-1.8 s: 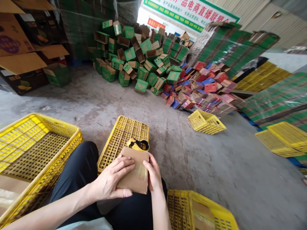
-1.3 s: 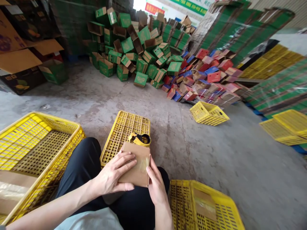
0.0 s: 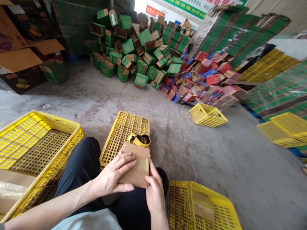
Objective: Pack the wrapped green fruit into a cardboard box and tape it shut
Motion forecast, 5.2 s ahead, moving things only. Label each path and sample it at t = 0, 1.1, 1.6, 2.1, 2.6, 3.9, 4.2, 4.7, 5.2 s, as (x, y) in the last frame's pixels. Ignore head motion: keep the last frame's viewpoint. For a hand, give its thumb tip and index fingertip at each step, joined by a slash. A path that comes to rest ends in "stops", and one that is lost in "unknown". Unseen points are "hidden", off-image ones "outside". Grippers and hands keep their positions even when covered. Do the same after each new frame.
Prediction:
taped brown cardboard box: (135, 165) (135, 166) (114, 154) (123, 154) (125, 157) (126, 157) (126, 159) (125, 158) (123, 159)
left hand: (133, 190)/(137, 161) (131, 190)/(138, 165) (101, 153)/(109, 141) (101, 153)/(100, 141) (106, 157)/(102, 145) (105, 157)/(105, 146) (105, 159)/(105, 147) (124, 166)/(125, 151) (130, 178)/(132, 153)

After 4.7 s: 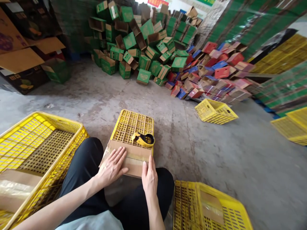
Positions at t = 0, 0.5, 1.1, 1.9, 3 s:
left hand: (127, 168)/(128, 152) (133, 181)/(135, 154) (132, 180)/(134, 154) (132, 178)/(134, 155) (132, 178)/(137, 158)
right hand: (145, 163)/(150, 155) (149, 161)/(149, 159) (139, 168)/(145, 158) (147, 165)/(150, 158) (142, 168)/(143, 158)

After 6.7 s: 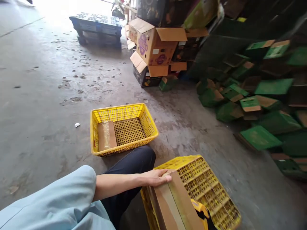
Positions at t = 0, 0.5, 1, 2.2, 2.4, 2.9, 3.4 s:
taped brown cardboard box: hidden (146, 126) (123, 129) (123, 131) (123, 131) hidden hidden

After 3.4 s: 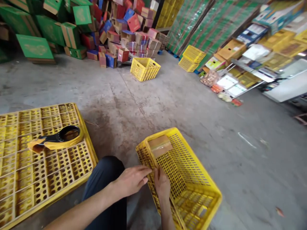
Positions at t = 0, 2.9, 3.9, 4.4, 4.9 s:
brown cardboard box with loose flaps: (160, 146) (162, 167) (180, 162) (29, 174) (26, 170)
right hand: (156, 170)/(155, 168) (172, 171)/(171, 171) (199, 177)/(194, 166) (87, 159)/(100, 141) (77, 148)/(86, 137)

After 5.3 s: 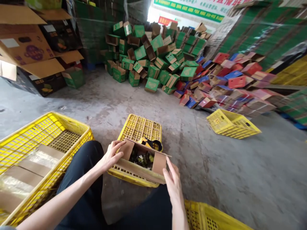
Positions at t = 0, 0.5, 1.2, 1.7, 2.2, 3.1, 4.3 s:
left hand: (122, 151)/(126, 143) (127, 149)/(132, 136) (133, 153)/(133, 135) (130, 146)/(131, 133) (117, 141)/(118, 129) (121, 177)/(128, 146) (127, 170)/(128, 148)
right hand: (163, 166)/(165, 157) (161, 174)/(163, 157) (152, 186)/(158, 165) (150, 169)/(158, 158) (160, 166)/(164, 153) (156, 170)/(168, 162) (153, 154)/(157, 146)

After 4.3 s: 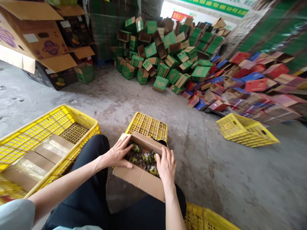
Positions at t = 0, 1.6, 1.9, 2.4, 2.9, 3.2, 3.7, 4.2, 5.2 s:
plastic-wrapped green fruit: (147, 158) (142, 157) (143, 156) (136, 157) (138, 159) (140, 161) (144, 160) (148, 163) (151, 158)
left hand: (132, 167)/(134, 146) (137, 160)/(139, 149) (138, 163)/(142, 157) (126, 151)/(136, 147) (128, 150)/(137, 143) (126, 151)/(136, 143) (126, 152)/(136, 144) (142, 161)/(148, 151) (152, 164)/(152, 155)
right hand: (159, 154)/(163, 147) (143, 166)/(145, 153) (147, 156)/(146, 148) (143, 167)/(142, 162) (133, 160)/(130, 148) (145, 166)/(140, 160) (151, 172)/(151, 163) (156, 163)/(153, 162) (160, 158)/(159, 155)

